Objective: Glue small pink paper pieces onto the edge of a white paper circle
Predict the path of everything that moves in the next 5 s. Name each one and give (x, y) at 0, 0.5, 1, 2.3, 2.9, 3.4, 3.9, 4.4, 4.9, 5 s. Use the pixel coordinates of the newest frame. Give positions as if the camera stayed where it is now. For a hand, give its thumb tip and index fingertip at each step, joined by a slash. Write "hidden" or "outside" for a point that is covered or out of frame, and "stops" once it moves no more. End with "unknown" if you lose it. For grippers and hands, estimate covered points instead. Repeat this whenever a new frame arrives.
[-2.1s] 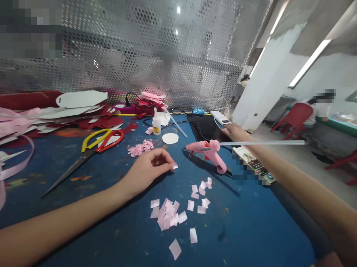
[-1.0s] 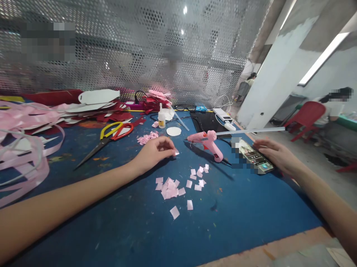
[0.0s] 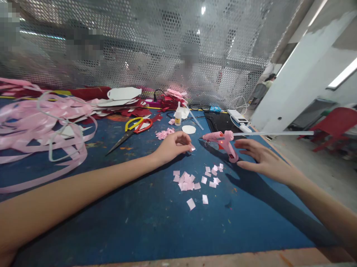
small pink paper square: (192, 148) (192, 149) (210, 172) stops
left hand: (194, 149)/(189, 144) (193, 151)/(189, 140) (209, 170)/(205, 152) (209, 173)/(204, 154) (209, 172)/(204, 154) (209, 172)/(204, 155) (209, 173)/(204, 156) (210, 174)/(208, 159) (209, 175)/(210, 161) (209, 176)/(211, 162)
right hand: (238, 161)/(236, 144) (230, 155)/(239, 151) (215, 176)/(213, 175) (212, 173)/(213, 173) (214, 173)/(213, 173) (214, 174)/(212, 174) (215, 173)/(214, 175) (217, 172)/(216, 175) (216, 175)/(218, 180) (216, 176)/(218, 180)

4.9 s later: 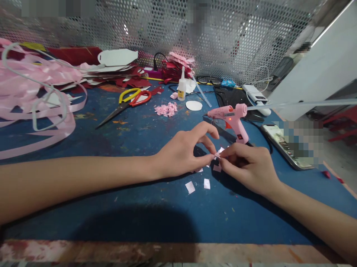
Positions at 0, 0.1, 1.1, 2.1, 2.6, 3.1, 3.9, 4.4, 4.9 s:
small pink paper square: (216, 156) (216, 156) (214, 159) (219, 149) (222, 145) (224, 154) hidden hidden hidden
left hand: (212, 157)/(216, 142) (212, 158)/(217, 142) (209, 159)/(218, 146) (209, 162)/(215, 164) (215, 153)/(220, 128) (220, 162)/(225, 157) (169, 102)/(168, 98) (168, 102)/(168, 96) (168, 102)/(168, 95)
right hand: (220, 158)/(223, 163) (221, 159)/(223, 164) (217, 160)/(218, 162) (217, 170)/(221, 179) (225, 147)/(223, 149) (221, 153)/(231, 164) (228, 159)/(239, 169) stops

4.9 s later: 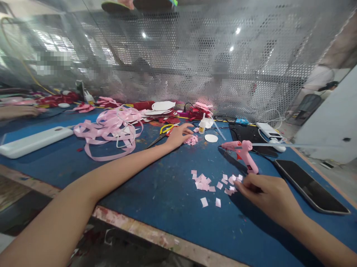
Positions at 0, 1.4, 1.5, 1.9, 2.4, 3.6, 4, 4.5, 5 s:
left hand: (194, 133)/(194, 129) (190, 136)/(192, 113) (190, 135)/(192, 113) (191, 133)/(192, 114) (191, 133)/(188, 111) (187, 134)/(190, 112) (194, 134)/(187, 111) (191, 128)/(191, 124) (190, 129)/(189, 125)

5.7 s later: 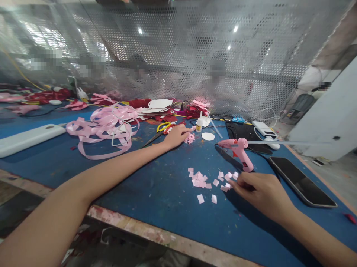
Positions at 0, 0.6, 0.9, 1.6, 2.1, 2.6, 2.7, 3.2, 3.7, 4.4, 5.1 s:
left hand: (191, 134)/(191, 129) (192, 130)/(192, 125) (190, 128)/(192, 127) (189, 127)/(190, 122) (190, 126)/(191, 124) (188, 123)/(188, 125) (188, 123)/(188, 124) (194, 133)/(195, 129) (195, 142)/(198, 135) (195, 140)/(196, 135) (195, 136)/(195, 135)

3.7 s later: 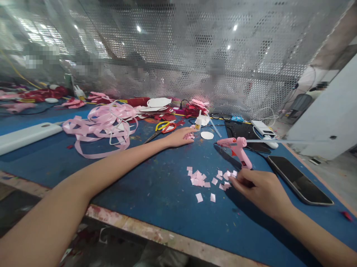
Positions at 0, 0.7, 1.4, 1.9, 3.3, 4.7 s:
pile of flat pink paper squares: (197, 179) (197, 179) (197, 179) (197, 179) hidden (192, 161)
left hand: (194, 141)/(197, 134) (193, 139)/(195, 134) (194, 136)/(194, 134) (199, 146)/(197, 139) (198, 144)/(199, 140) (202, 147)/(200, 144)
right hand: (233, 177)/(245, 188) (234, 178)/(244, 189) (234, 177)/(245, 188) (234, 178)/(245, 188) (178, 187)/(179, 165) (213, 145)/(197, 145)

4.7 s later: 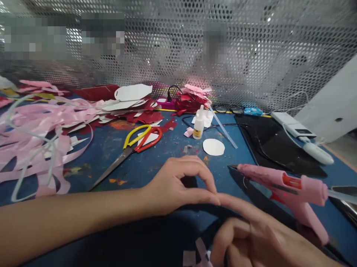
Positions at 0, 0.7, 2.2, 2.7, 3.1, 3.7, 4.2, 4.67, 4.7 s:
pile of flat pink paper squares: (201, 257) outside outside stops
left hand: (222, 207)/(215, 201) (226, 222)/(219, 215) (216, 201)/(220, 200) (220, 202)/(221, 208) (222, 204)/(221, 209) (218, 203)/(224, 207) (215, 202)/(224, 207) (218, 200)/(226, 202) (218, 200)/(225, 202)
right hand: (264, 230)/(210, 201) outside/(211, 211) (243, 263)/(217, 205) (238, 259)/(212, 207) (230, 262)/(207, 209) outside/(209, 205) outside/(219, 207) outside/(223, 203) outside/(221, 204)

